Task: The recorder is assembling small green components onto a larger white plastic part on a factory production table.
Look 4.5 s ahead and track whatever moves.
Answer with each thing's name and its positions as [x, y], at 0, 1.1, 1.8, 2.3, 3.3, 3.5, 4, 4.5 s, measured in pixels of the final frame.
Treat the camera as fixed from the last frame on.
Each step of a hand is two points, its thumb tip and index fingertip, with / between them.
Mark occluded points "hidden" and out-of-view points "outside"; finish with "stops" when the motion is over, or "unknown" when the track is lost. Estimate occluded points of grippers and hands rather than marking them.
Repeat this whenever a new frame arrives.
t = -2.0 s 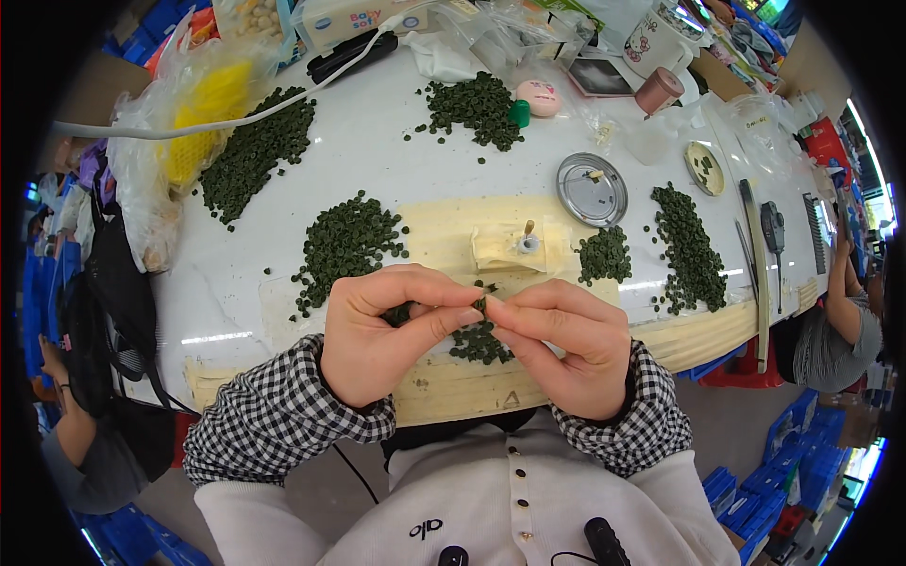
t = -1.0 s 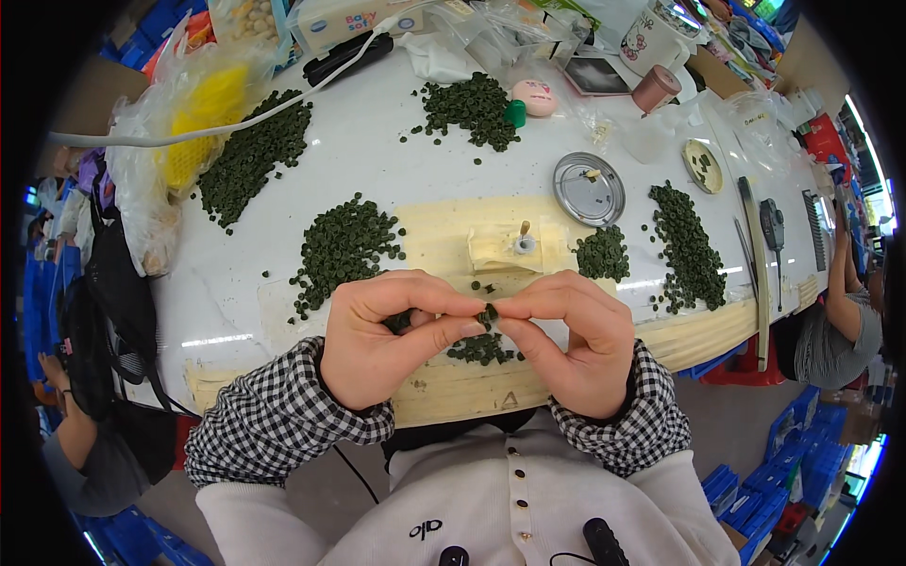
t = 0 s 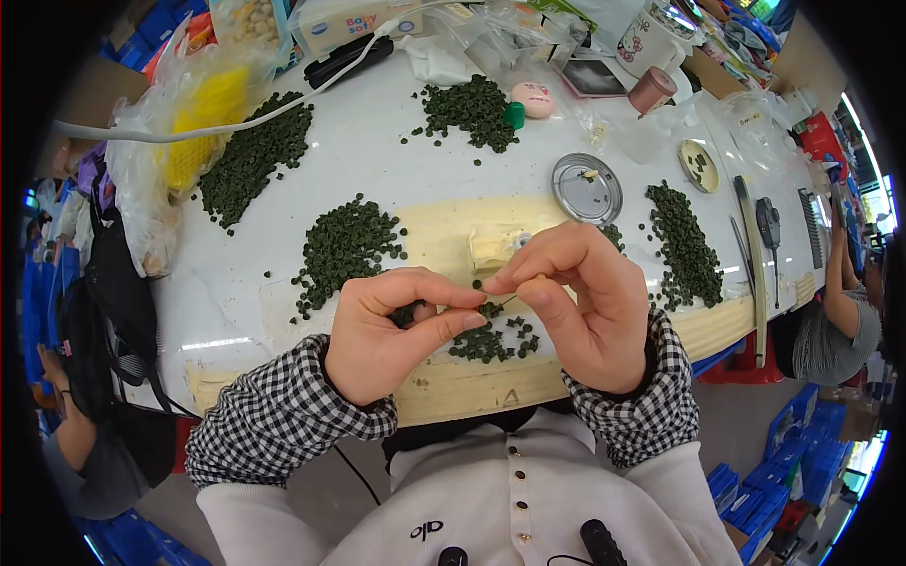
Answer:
glue needle with tan handle: [511, 297] [523, 229] stops
small dark green component: [488, 308] [474, 298] [471, 298] hidden hidden hidden hidden hidden
handful of dark green components: [403, 316] [395, 310] [395, 309] [413, 317] [422, 329] [432, 335] [428, 322] [424, 308]
left hand: [469, 326]/[470, 308] [459, 316]/[460, 297] [460, 313]/[465, 293] [474, 329]/[475, 316] [448, 280]/[482, 297] [454, 287]/[486, 301] [472, 301]/[497, 306] [465, 314]/[476, 302]
right hand: [515, 289]/[524, 274] [547, 244]/[551, 216] [507, 332]/[486, 295] [581, 304]/[580, 286] [565, 327]/[568, 315] [570, 318]/[572, 298] [527, 300]/[527, 278] [525, 305]/[513, 285]

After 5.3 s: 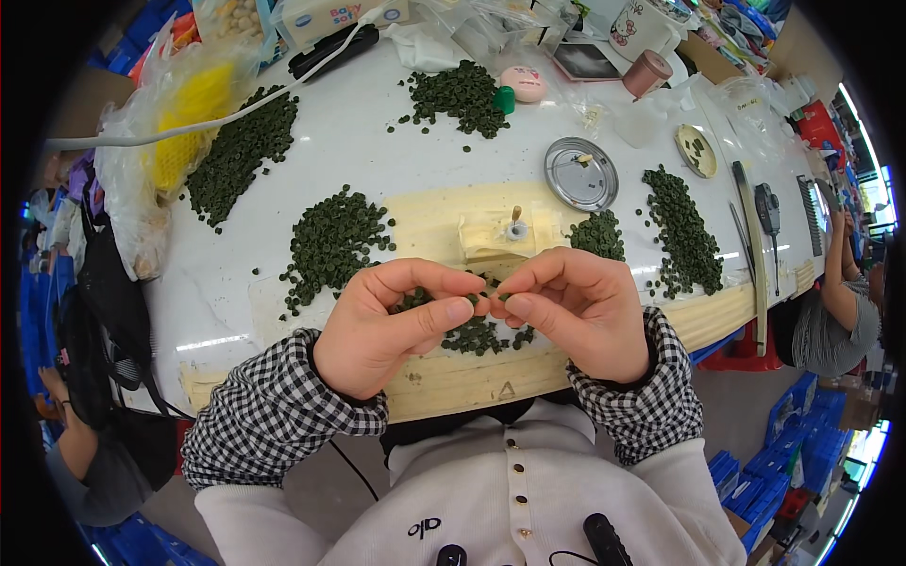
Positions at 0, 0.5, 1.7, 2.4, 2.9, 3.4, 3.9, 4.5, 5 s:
small dark green component: [503, 297] [489, 299] [461, 278] [461, 273] [458, 276] [456, 270] [460, 273] [459, 280] [473, 293]
handful of dark green components: [411, 300] [411, 302] [395, 291] [387, 299] [387, 300] [389, 305] [384, 304] [387, 310] [393, 316]
left hand: [457, 309]/[468, 290] [461, 304]/[474, 293] [437, 277]/[451, 276] [448, 292]/[456, 272] [442, 288]/[451, 275] [444, 290]/[456, 269] [443, 294]/[453, 268] [446, 300]/[455, 274] [457, 311]/[466, 286]
right hand: [516, 307]/[503, 289] [508, 309]/[502, 294] [497, 319]/[471, 283] [501, 312]/[476, 272] [504, 313]/[473, 272] [499, 316]/[472, 267] [503, 311]/[476, 271] [501, 319]/[471, 282] [499, 314]/[487, 283]

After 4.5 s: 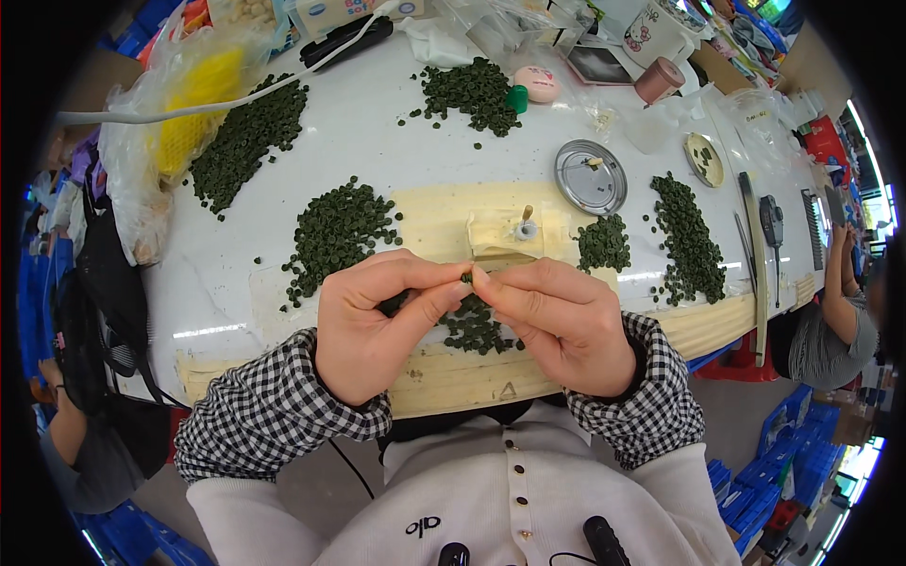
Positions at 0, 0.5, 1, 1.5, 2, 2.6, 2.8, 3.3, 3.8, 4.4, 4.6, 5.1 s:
glue needle with tan handle: [527, 215] [527, 215] [527, 215] [525, 218] [576, 224] [519, 285] [516, 285] [528, 217] stops
small dark green component: [467, 277] [481, 291] [487, 300] [486, 298] [484, 298] [487, 299] [487, 300] [482, 295] [477, 285] [474, 282] [513, 300] [585, 333]
handful of dark green components: [392, 304] [399, 311] [403, 321] [399, 318] [400, 314] [404, 316] [402, 317] [395, 314] [395, 312] [397, 311] [406, 307] hidden
left hand: [452, 297]/[463, 271] [463, 308]/[474, 284] [464, 314]/[478, 291] [461, 316]/[474, 294] [465, 312]/[475, 288] [463, 315]/[472, 297] [463, 316]/[470, 299] [462, 311]/[473, 287] [454, 306]/[465, 279] [454, 299]/[466, 273] [464, 316]/[468, 299] [430, 257]/[450, 276]
right hand: [507, 318]/[480, 280] [506, 314]/[496, 281] [511, 310]/[507, 288] [541, 226]/[551, 212] [587, 229]/[596, 210] [523, 277]/[524, 266] [522, 275]/[525, 265] [545, 220]/[554, 204] [513, 325]/[497, 281] [509, 319]/[489, 279] [573, 292]/[566, 255] [594, 326]/[601, 317]

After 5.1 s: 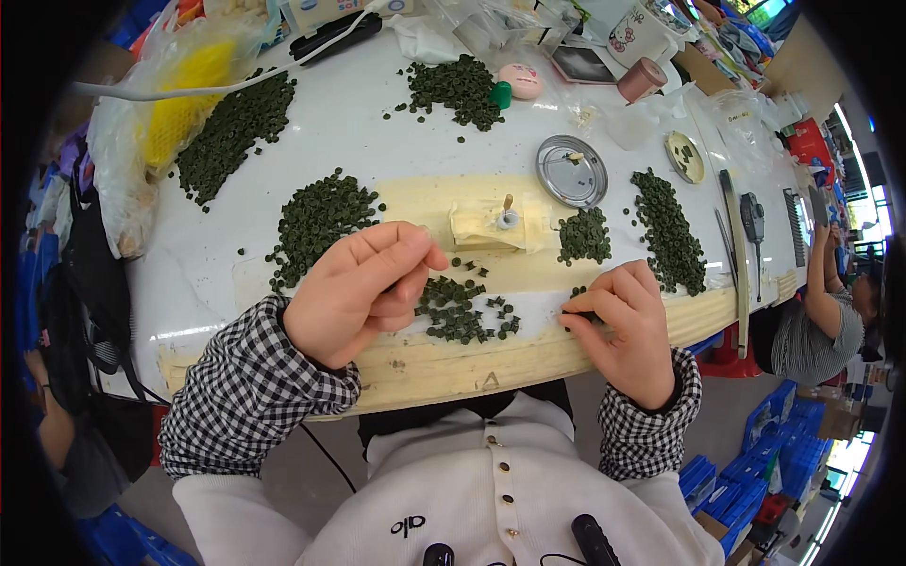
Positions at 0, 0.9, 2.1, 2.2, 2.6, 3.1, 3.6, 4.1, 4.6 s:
small dark green component: hidden hidden hidden hidden hidden [531, 306] [489, 312] [483, 308] [480, 314]
left hand: [413, 245]/[433, 264] [432, 254]/[472, 264] [464, 279]/[489, 269] [460, 282]/[489, 279] [460, 299]/[485, 288] [458, 303]/[477, 295] [458, 307]/[476, 301] [460, 308]/[472, 300] [458, 308]/[468, 310]
right hand: [575, 317]/[582, 307] [550, 294]/[559, 287] [569, 284]/[573, 270] [571, 282]/[573, 267] [555, 312]/[555, 294] [544, 319]/[532, 299] [503, 317]/[505, 303] [491, 319]/[496, 300] [499, 337]/[487, 311]

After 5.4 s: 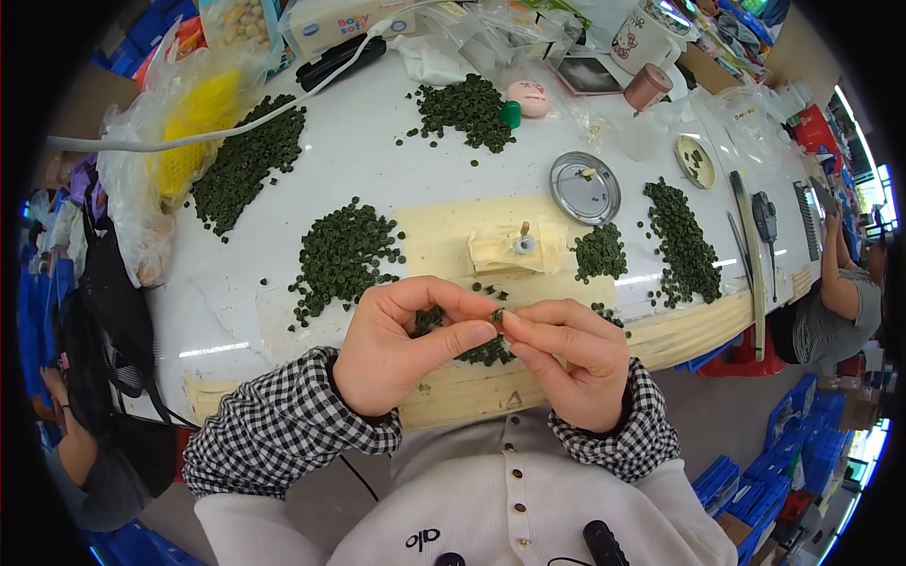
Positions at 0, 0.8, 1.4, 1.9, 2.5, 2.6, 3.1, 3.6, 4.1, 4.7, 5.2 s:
glue needle with tan handle: [524, 231] [524, 231] [524, 231] [566, 233] [517, 297] [517, 298] [524, 234] stops
small dark green component: [498, 317] [495, 325] [487, 317] [486, 314] [490, 314] [490, 315] [488, 313] [487, 310] [485, 311] [487, 313] [588, 344]
right hand: [518, 349]/[508, 318] [514, 352]/[501, 321] [558, 292]/[562, 258] [587, 237]/[602, 226] [514, 295]/[524, 280] [514, 297]/[524, 281] [542, 237]/[552, 226] [533, 331]/[521, 292] [515, 345]/[498, 308] [518, 347]/[502, 311] [602, 350]/[606, 337]

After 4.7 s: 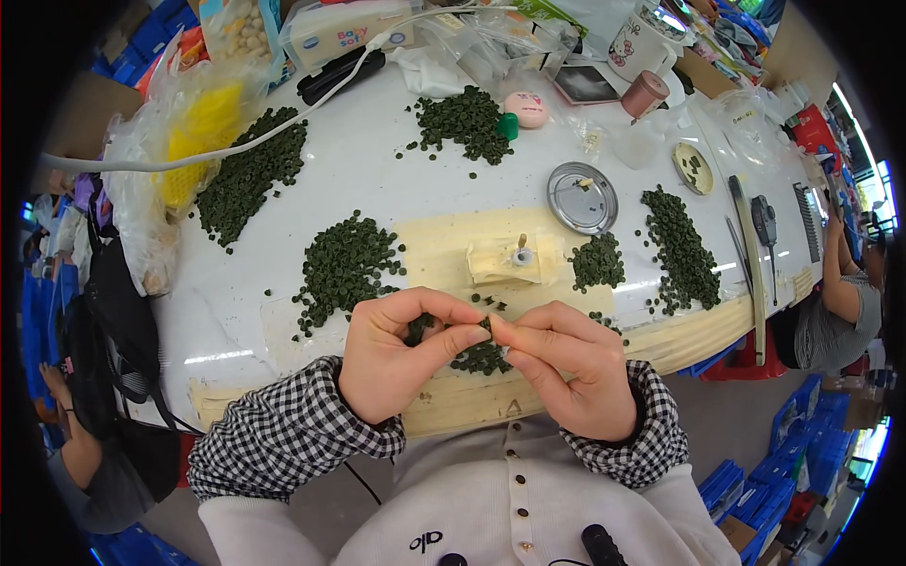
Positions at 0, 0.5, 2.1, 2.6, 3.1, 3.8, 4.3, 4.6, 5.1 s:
small dark green component: [486, 324] [587, 351] hidden hidden hidden hidden hidden hidden hidden
handful of dark green components: [418, 328] [424, 327] [424, 341] [425, 340] [429, 339] [427, 339] [429, 346] stops
left hand: [473, 335]/[475, 321] [475, 341]/[477, 325] [448, 296]/[481, 299] [448, 295]/[481, 298] [451, 297]/[483, 300] [444, 300]/[476, 303] [455, 307]/[487, 308] stops
right hand: [516, 357]/[500, 322] [601, 357]/[604, 345] unknown

